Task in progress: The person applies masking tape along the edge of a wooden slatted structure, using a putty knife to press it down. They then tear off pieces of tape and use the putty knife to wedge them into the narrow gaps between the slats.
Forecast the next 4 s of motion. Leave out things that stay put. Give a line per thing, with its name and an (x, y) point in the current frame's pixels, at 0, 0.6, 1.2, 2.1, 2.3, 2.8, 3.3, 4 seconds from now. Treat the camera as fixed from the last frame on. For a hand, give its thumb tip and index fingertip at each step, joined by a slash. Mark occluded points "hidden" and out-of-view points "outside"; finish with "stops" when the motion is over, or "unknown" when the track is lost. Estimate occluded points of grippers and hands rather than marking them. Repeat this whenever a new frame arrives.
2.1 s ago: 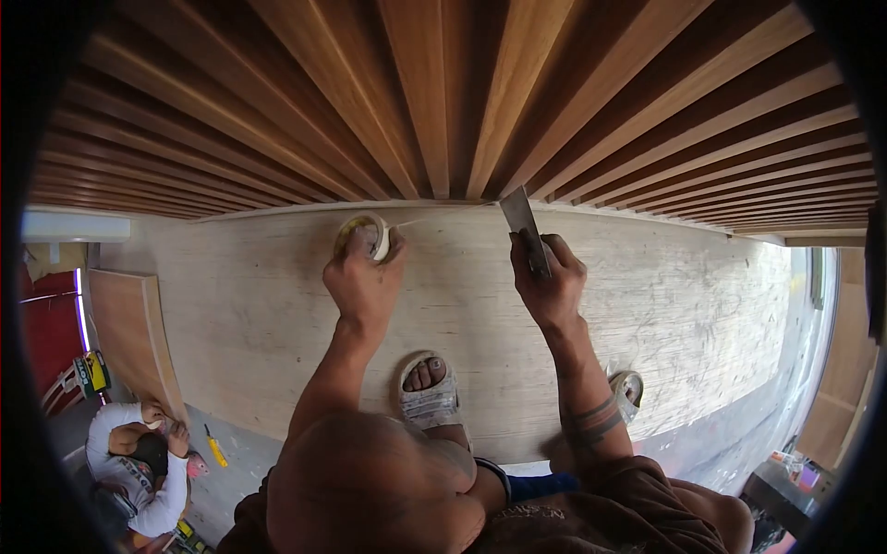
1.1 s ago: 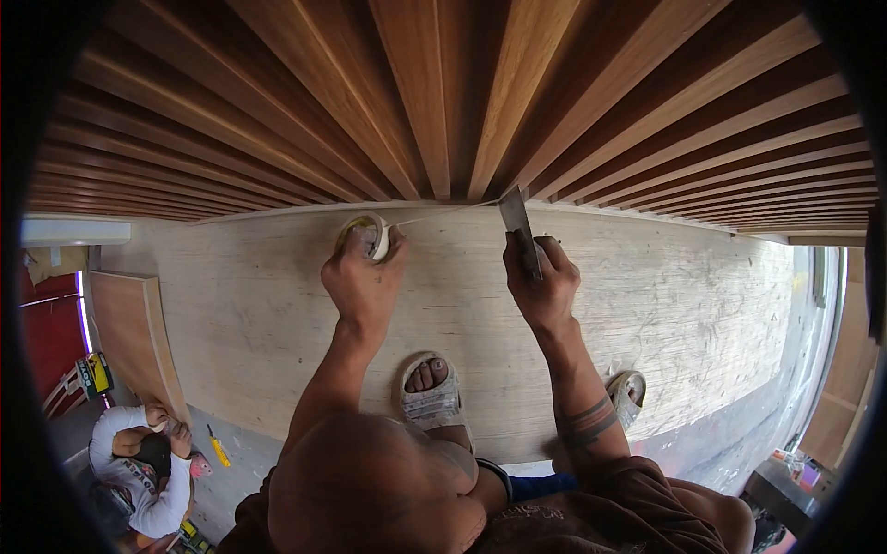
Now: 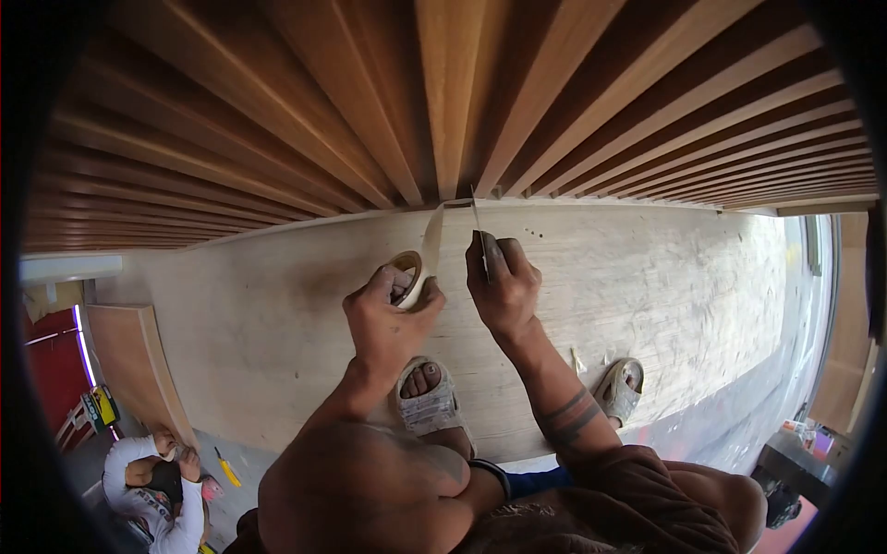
roll of cream masking tape: (403, 281) (423, 288) (336, 311) (389, 311) (383, 307) (389, 298) (385, 298) (390, 291)
flat metal putty knife: (480, 233) (474, 235) (492, 231) (521, 231) (518, 233) (511, 287) (477, 319) (488, 324)
left hand: (432, 279)/(409, 281) (443, 287)/(427, 286) (331, 301)/(312, 316) (402, 321)/(380, 319) (405, 317)/(381, 312) (410, 315)/(388, 303) (414, 312)/(392, 294) (421, 306)/(402, 289)
right hand: (473, 247)/(481, 233) (473, 261)/(481, 230) (484, 240)/(490, 235) (516, 243)/(519, 231) (522, 255)/(527, 244) (501, 254)/(491, 267) (456, 259)/(459, 255) (450, 260)/(458, 253)

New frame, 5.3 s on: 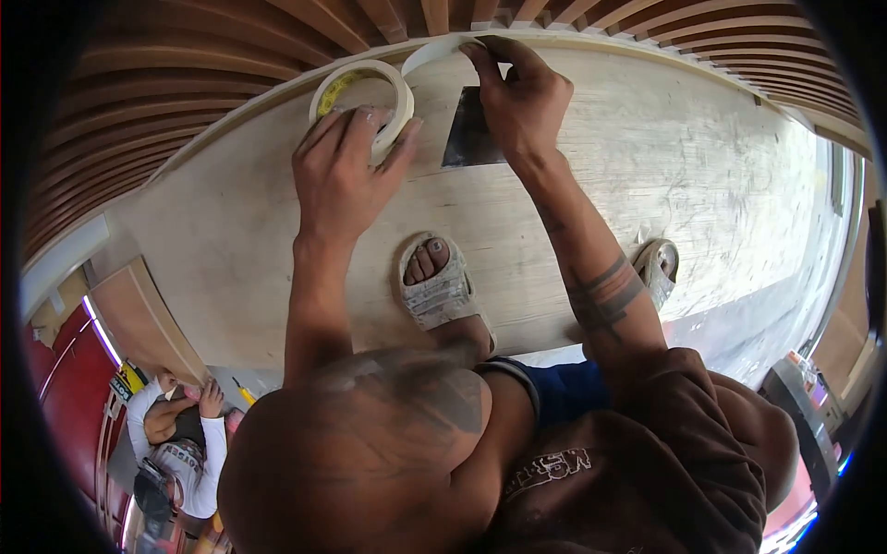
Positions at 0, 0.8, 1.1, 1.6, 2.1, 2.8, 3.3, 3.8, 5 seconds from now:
roll of cream masking tape: (360, 111) (371, 100) (373, 107) (369, 99) (371, 102) (390, 112) (380, 111) (382, 110) hidden
flat metal putty knife: (475, 132) (458, 113) (461, 117) (461, 110) (457, 109) (460, 108) (458, 107) (459, 105) (467, 99)
left hand: (411, 124)/(387, 116) (423, 115)/(400, 108) (421, 125)/(401, 119) (419, 113)/(399, 111) (419, 114)/(398, 110) (439, 127)/(418, 127) (431, 123)/(410, 125) (433, 122)/(412, 123) unknown
right hand: (467, 42)/(483, 35) (466, 32)/(482, 28) (472, 36)/(485, 31) (470, 32)/(486, 24) (465, 30)/(481, 29) (466, 31)/(482, 31) (468, 31)/(483, 31) (462, 30)/(479, 36) (462, 22)/(476, 25)

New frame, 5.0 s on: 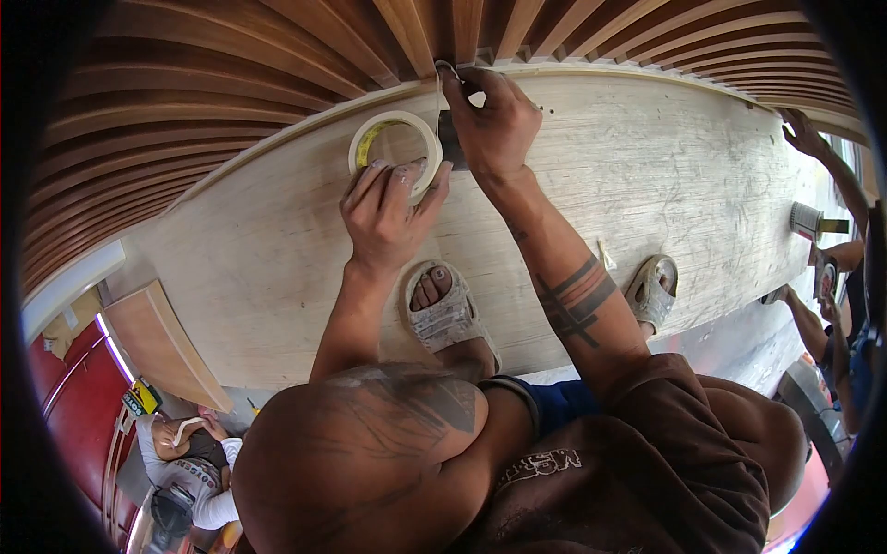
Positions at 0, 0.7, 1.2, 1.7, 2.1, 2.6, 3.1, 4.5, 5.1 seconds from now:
roll of cream masking tape: hidden (398, 159) (395, 158) (383, 158) (377, 157) (376, 155) (369, 153) (380, 160) (377, 162)
flat metal putty knife: (456, 141) (454, 152) (447, 149) (467, 182) (509, 224) (559, 257) (529, 128) (464, 102) (466, 95)
right hand: (447, 68)/(460, 70) (445, 80)/(462, 85) (447, 81)/(462, 84) (458, 93)/(473, 115) (467, 122)/(487, 175) (505, 236)/(533, 223) (538, 139)/(525, 120) (466, 114)/(468, 87) (460, 123)/(469, 90)

